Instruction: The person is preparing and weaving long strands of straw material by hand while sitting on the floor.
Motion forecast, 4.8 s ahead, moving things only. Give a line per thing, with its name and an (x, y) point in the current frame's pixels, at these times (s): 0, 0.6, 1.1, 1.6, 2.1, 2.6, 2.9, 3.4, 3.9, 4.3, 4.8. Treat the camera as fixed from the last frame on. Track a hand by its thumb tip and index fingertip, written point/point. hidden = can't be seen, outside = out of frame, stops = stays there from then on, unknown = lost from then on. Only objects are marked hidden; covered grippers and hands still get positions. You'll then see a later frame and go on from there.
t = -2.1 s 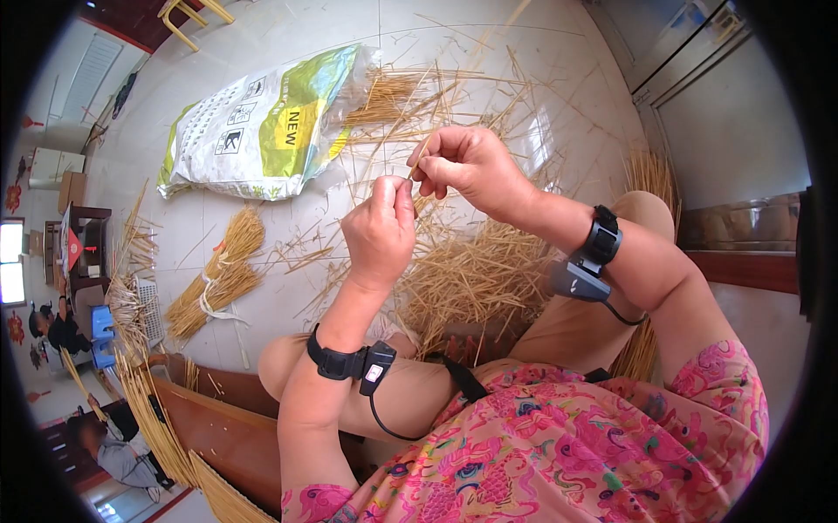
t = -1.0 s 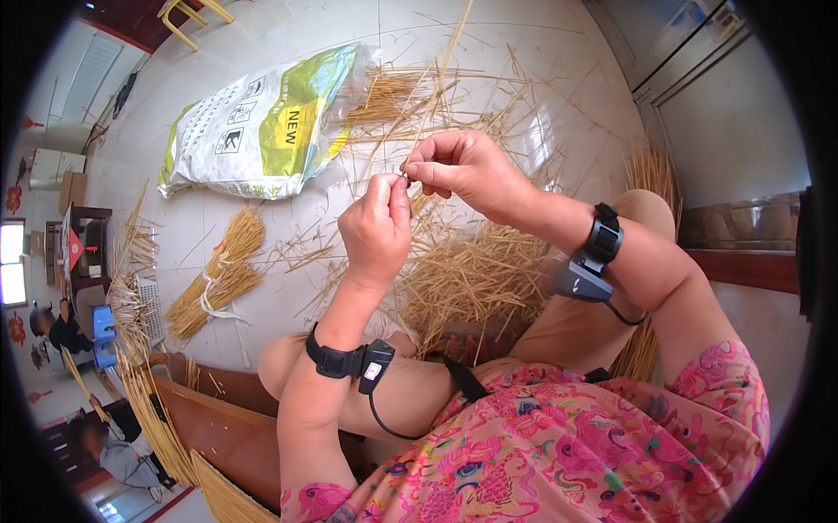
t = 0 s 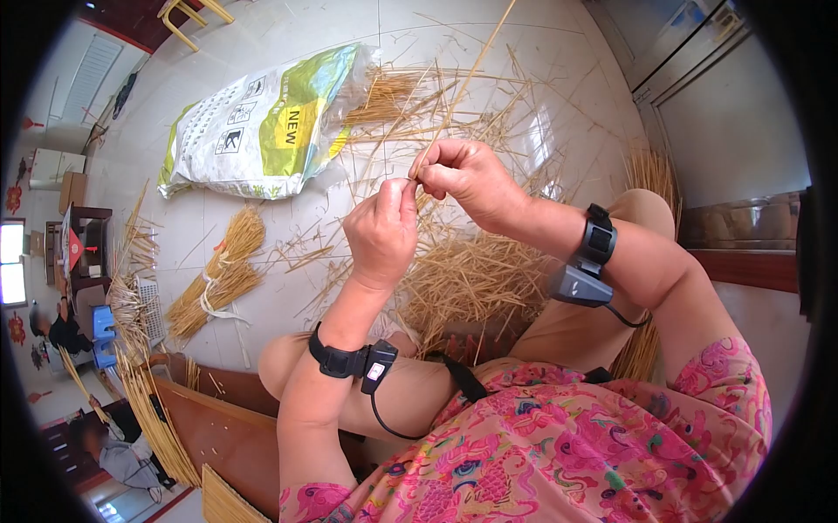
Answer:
long straw stalk: (453, 105) (443, 104) (420, 96) (451, 95) (453, 99) (456, 101) (456, 103) (457, 104) (454, 103) (439, 98) hidden
left hand: (407, 185)/(405, 189) (407, 183)/(408, 189) (392, 175)/(392, 180) (403, 179)/(399, 176) (402, 181)/(400, 183) (405, 182)/(400, 182) (407, 183)/(402, 183) (406, 184)/(399, 180) (406, 182)/(401, 182) (399, 180)/(396, 182) (380, 211)/(369, 182)
right hand: (421, 175)/(421, 178) (419, 175)/(420, 179) (415, 191)/(422, 191) (421, 151)/(418, 153) (422, 152)/(419, 154) (423, 154)/(418, 157) (427, 154)/(418, 154) (431, 155)/(418, 155) (429, 150)/(416, 152) (449, 88)/(440, 95) unknown

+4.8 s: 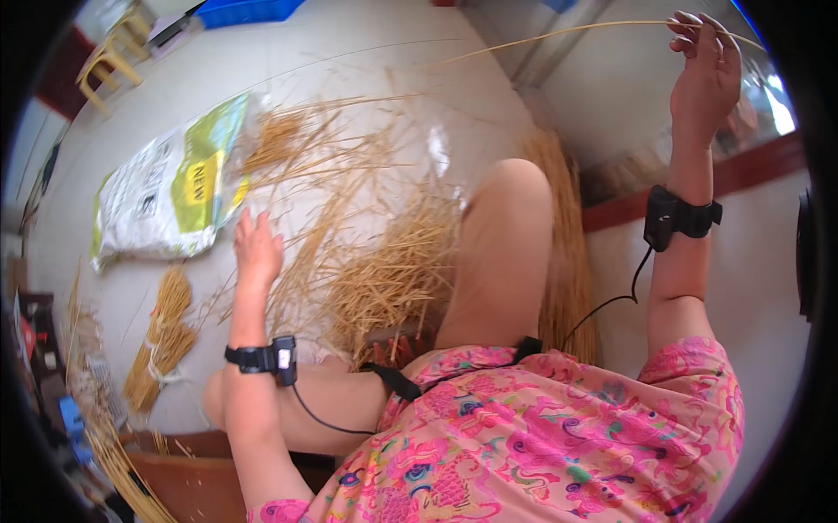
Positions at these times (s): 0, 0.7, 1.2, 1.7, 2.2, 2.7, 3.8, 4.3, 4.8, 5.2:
left hand: (276, 239)/(262, 215) (293, 259)/(286, 237) (292, 271)/(285, 255) (288, 295)/(275, 288) (280, 295)/(268, 290) (275, 288)/(266, 282) (294, 258)/(284, 253) (278, 255)/(273, 253) (288, 227)/(283, 224) (278, 222)/(278, 222)
right hand: (706, 29)/(694, 13) (612, 287)/(611, 286) (597, 265)/(597, 266) (309, 416)/(295, 394) (270, 362)/(252, 349) (294, 246)/(278, 239) (334, 199)/(333, 185) (329, 199)/(328, 186) stops

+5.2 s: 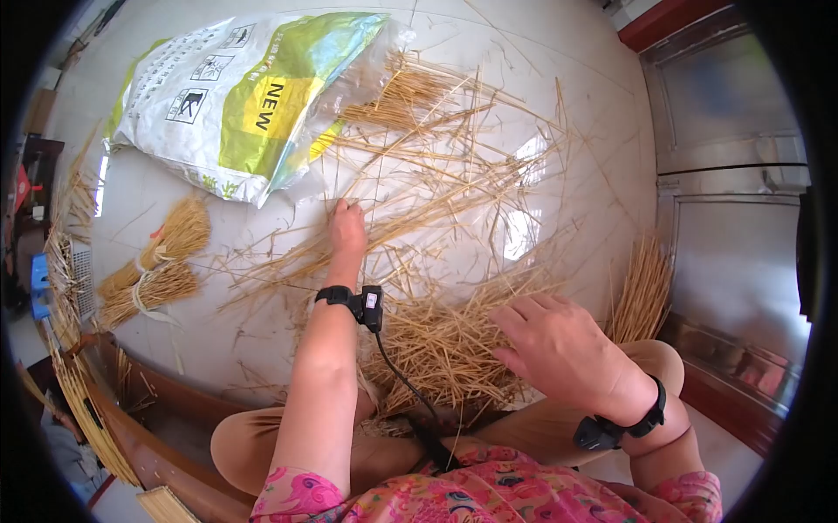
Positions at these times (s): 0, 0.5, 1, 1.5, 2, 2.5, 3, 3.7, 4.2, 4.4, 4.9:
straw stalk with loose husk: (337, 196) (335, 205) (542, 393) (518, 342) (505, 366) (475, 409) (477, 426) (452, 383) (452, 400) (471, 384) (445, 376)
left hand: (361, 214)/(360, 212) (333, 218)/(343, 203) (498, 426)/(508, 403) (485, 384)/(506, 371) (495, 389)/(501, 386) (454, 372)/(458, 344) (477, 386)/(477, 382) (407, 365)/(422, 368) (399, 343)/(411, 345) (464, 368)/(463, 361) (432, 353)/(438, 347)
right hand: (509, 348)/(516, 328) (521, 341)/(529, 319) (554, 438)/(544, 423) (546, 353)/(534, 363) (525, 374)/(519, 370) (474, 414)/(479, 406) (479, 403)/(479, 394) (520, 321)/(505, 335) (454, 401)/(463, 395) (470, 392)/(474, 392) (491, 360)/(480, 372)

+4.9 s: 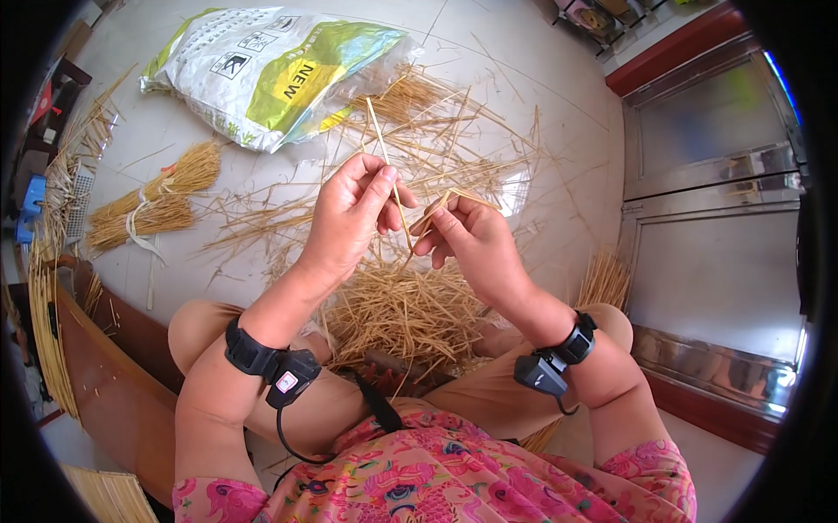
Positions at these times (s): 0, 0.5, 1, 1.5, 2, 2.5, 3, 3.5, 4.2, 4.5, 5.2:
straw stalk with loose husk: (399, 209) (439, 192) (441, 191) (447, 199) (444, 196) (446, 205) (444, 202) (451, 206) (425, 193) (443, 193) (435, 210)
left hand: (393, 171)/(398, 179) (430, 230)/(433, 231) (428, 228)/(429, 228) (428, 231)/(428, 232) (429, 226)/(432, 232) (423, 230)/(424, 231) (424, 222)/(429, 227) (428, 229)/(437, 237) (405, 222)/(411, 225) (411, 231)/(411, 230) (429, 228)/(432, 222)
right hand: (434, 206)/(426, 224) (447, 199)/(447, 204) (438, 216)/(439, 217) (439, 216)/(440, 221) (443, 211)/(446, 221) (436, 223)/(432, 229) (442, 215)/(442, 220) (450, 209)/(449, 223) (465, 245)/(466, 233) (455, 190)/(452, 198) (441, 210)/(441, 214)

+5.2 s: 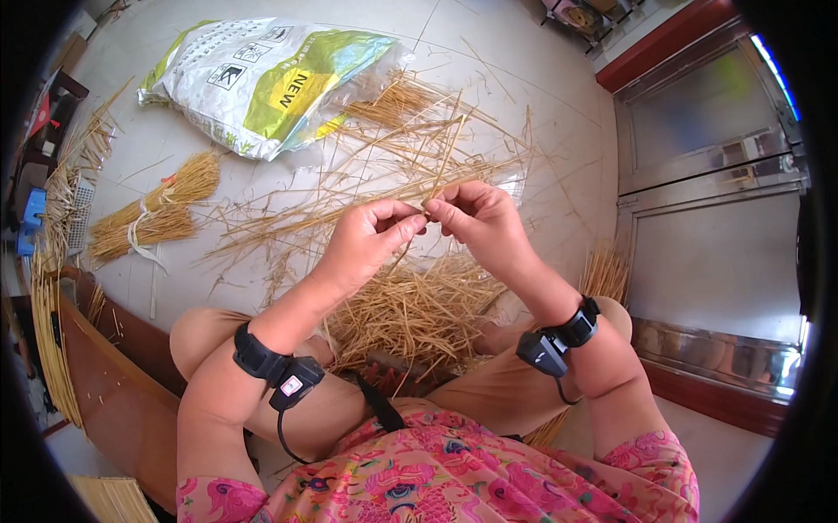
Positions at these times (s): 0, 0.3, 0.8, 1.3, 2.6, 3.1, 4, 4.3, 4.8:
straw stalk with loose husk: (427, 205) (411, 221) (354, 229) (372, 239) (412, 226) (434, 221) (507, 199) (436, 226) (527, 187)
left hand: (421, 222)/(425, 218) (409, 208)/(412, 210) (331, 152)/(333, 156) (360, 158)/(363, 162) (407, 194)/(415, 204) (425, 206)/(428, 204) (447, 282)/(451, 291) (430, 252)/(434, 274) (441, 257)/(432, 240)
right hand: (432, 204)/(433, 209) (431, 205)/(431, 209) (424, 260)/(420, 253) (401, 254)/(400, 253) (416, 215)/(398, 237) (431, 209)/(419, 230) (566, 116)/(546, 112) (442, 197)/(444, 198) (523, 181)/(520, 192)

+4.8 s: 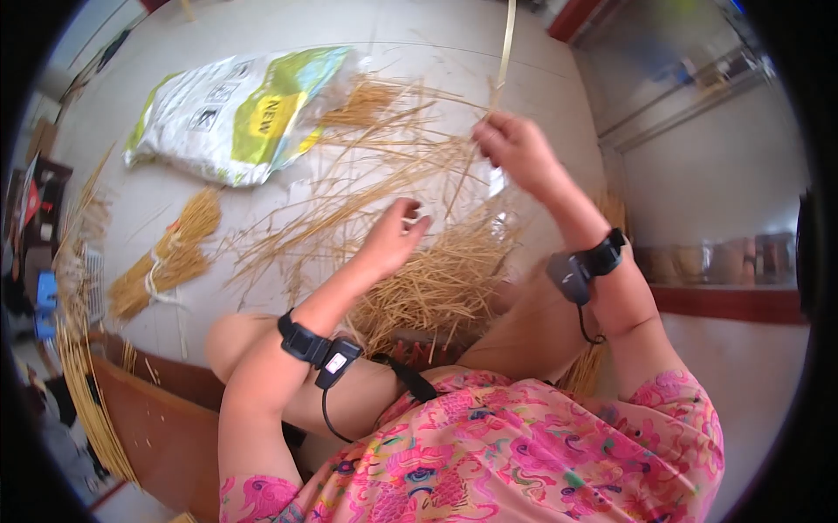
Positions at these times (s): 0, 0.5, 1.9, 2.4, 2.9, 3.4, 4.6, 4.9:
straw stalk with loose husk: (482, 133) (660, 299) hidden hidden hidden hidden hidden hidden
long straw stalk: hidden hidden hidden hidden (348, 198) (434, 137) (427, 149) (434, 142)
left hand: (428, 219)/(418, 208) (395, 216)/(388, 197) (310, 249)/(301, 239) (319, 233)/(316, 228) (310, 221)/(307, 219) (385, 215)/(386, 214) (405, 185)/(411, 191) (379, 179)/(387, 183)
right hand: (475, 129)/(478, 140) (650, 316)/(649, 318) (423, 206)/(423, 200) (434, 203)/(440, 192) (441, 197)/(448, 185) (422, 142)/(418, 156) (421, 150)/(420, 158) (429, 141)/(425, 155)

